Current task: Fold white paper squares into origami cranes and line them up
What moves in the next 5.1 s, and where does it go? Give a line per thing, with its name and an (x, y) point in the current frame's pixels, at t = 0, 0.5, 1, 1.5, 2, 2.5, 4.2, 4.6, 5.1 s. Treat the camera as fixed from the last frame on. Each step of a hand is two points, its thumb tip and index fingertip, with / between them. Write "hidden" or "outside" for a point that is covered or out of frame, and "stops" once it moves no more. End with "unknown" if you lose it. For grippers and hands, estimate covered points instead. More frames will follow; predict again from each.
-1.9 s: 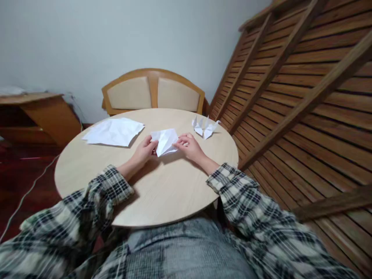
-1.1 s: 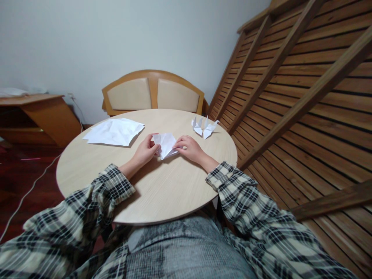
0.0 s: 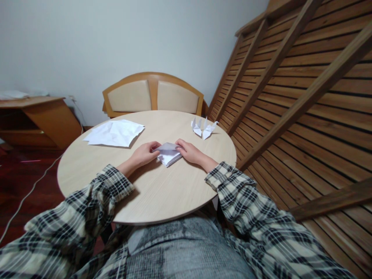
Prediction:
left hand: (160, 153)/(162, 151) (161, 152)/(157, 154) (161, 152)/(158, 154) (161, 150)/(159, 154) (161, 141)/(164, 149) (161, 142)/(167, 145) (158, 153)/(157, 151) (162, 146)/(160, 150) (156, 137)/(160, 148)
right hand: (177, 148)/(175, 149) (177, 147)/(175, 147) (177, 149)/(175, 146) (180, 150)/(176, 148) (180, 149)/(176, 143) (181, 149)/(177, 141) (178, 151)/(173, 143) (178, 150)/(174, 143) (180, 149)/(176, 141)

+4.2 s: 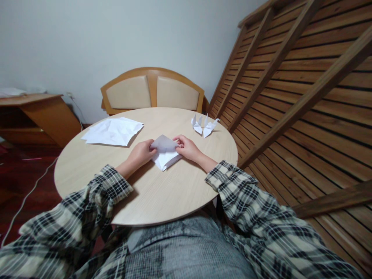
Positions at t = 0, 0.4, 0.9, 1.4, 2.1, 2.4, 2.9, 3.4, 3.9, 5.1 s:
partly folded white origami paper: (164, 152) (167, 150) (169, 148) (170, 150) (168, 153) (168, 152) (167, 152) (167, 153) (169, 155) (170, 158)
left hand: (157, 152)/(156, 150) (161, 145)/(159, 149) (155, 136)/(159, 147) (163, 143)/(161, 152) (165, 150)/(159, 153) (162, 148)/(158, 153) (161, 147)/(156, 152) (162, 148)/(157, 152) (164, 149)/(159, 153) (166, 151)/(160, 156)
right hand: (178, 150)/(173, 142) (178, 149)/(174, 142) (179, 148)/(176, 140) (178, 148)/(175, 141) (174, 138)/(174, 147) (176, 135)/(177, 145) (173, 145)/(171, 146) (171, 145)/(171, 148) (171, 147)/(173, 149) (170, 150)/(176, 153)

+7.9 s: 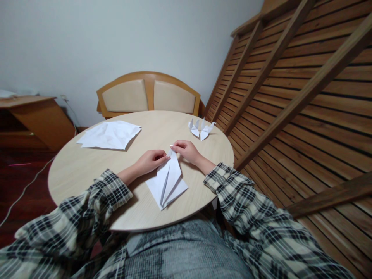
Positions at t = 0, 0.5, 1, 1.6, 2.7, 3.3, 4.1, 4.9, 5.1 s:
partly folded white origami paper: (168, 180) (173, 167) (167, 153) (167, 150) (166, 152) (166, 156) (168, 160) (166, 157) (166, 157)
left hand: (169, 158)/(163, 164) (169, 159)/(160, 162) (159, 147)/(158, 150) (161, 148)/(159, 146) (160, 148)/(159, 146) (159, 148)/(159, 141) (171, 164)/(168, 154) (170, 170)/(171, 158) (170, 168)/(171, 157)
right hand: (171, 147)/(174, 151) (173, 142)/(174, 145) (170, 148)/(173, 148) (170, 149)/(175, 143) (170, 149)/(171, 147) (172, 148)/(174, 143) (174, 153)/(172, 152) stops

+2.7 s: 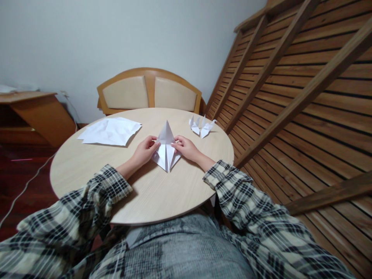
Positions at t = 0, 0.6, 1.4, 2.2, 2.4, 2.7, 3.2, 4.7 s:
partly folded white origami paper: (166, 148) (166, 152) (168, 156) (166, 153) (166, 153) (167, 150) (163, 145) (168, 138)
left hand: (160, 144)/(159, 142) (159, 144)/(160, 137) (171, 160)/(168, 151) (170, 166)/(172, 154) (171, 164)/(171, 154) (164, 159)/(169, 157) (159, 154)/(166, 151) (165, 146)/(165, 148)
right hand: (171, 145)/(172, 144) (173, 145)/(174, 140) (174, 149)/(172, 149) (177, 147)/(173, 147) (177, 147)/(173, 147) (178, 145)/(174, 145) (180, 143)/(175, 143) (177, 136)/(180, 141)

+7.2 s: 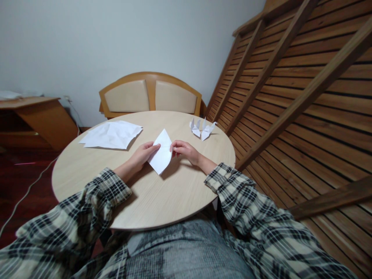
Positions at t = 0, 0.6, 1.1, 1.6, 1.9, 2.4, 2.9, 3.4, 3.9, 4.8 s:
partly folded white origami paper: (162, 152) (164, 150) (166, 142) (165, 140) (164, 139) (168, 139) (171, 137) (170, 139) (170, 144) (173, 151)
left hand: (162, 146)/(163, 148) (164, 148)/(165, 147) (167, 152)/(168, 145) (169, 153)/(168, 149) (168, 154)/(167, 153) (170, 156)/(169, 156) (170, 157)/(171, 155) (164, 151)/(166, 139) (163, 148)/(164, 142) (169, 165)/(172, 159)
right hand: (172, 150)/(171, 151) (171, 148)/(173, 148) (174, 142)/(178, 143) (173, 143)/(178, 142) (172, 143)/(179, 141) (175, 138)/(178, 149) (179, 134)/(182, 145) (178, 134)/(180, 145) (175, 138)/(180, 147) (174, 141)/(177, 148)

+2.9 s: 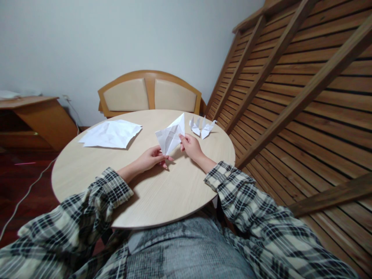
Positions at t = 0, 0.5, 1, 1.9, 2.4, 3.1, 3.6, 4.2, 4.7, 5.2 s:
partly folded white origami paper: (171, 136) (169, 137) (169, 143) (172, 149) (169, 148) (166, 149) (169, 153) (173, 141) (176, 140) (177, 137)
left hand: (170, 156)/(170, 154) (164, 149)/(166, 138) (162, 147)/(163, 141) (168, 163)/(171, 157) (168, 152)/(164, 156) (165, 149)/(163, 140) (167, 151)/(165, 137) (171, 160)/(169, 163) (169, 154)/(168, 158) (164, 150)/(168, 147)
right hand: (179, 133)/(181, 144) (178, 133)/(180, 143) (175, 136)/(180, 146) (174, 140)/(177, 146) (171, 143)/(174, 148) (168, 152)/(171, 155) (168, 154)/(169, 156) (172, 142)/(175, 144) (174, 139)/(179, 142) (179, 131)/(180, 141)

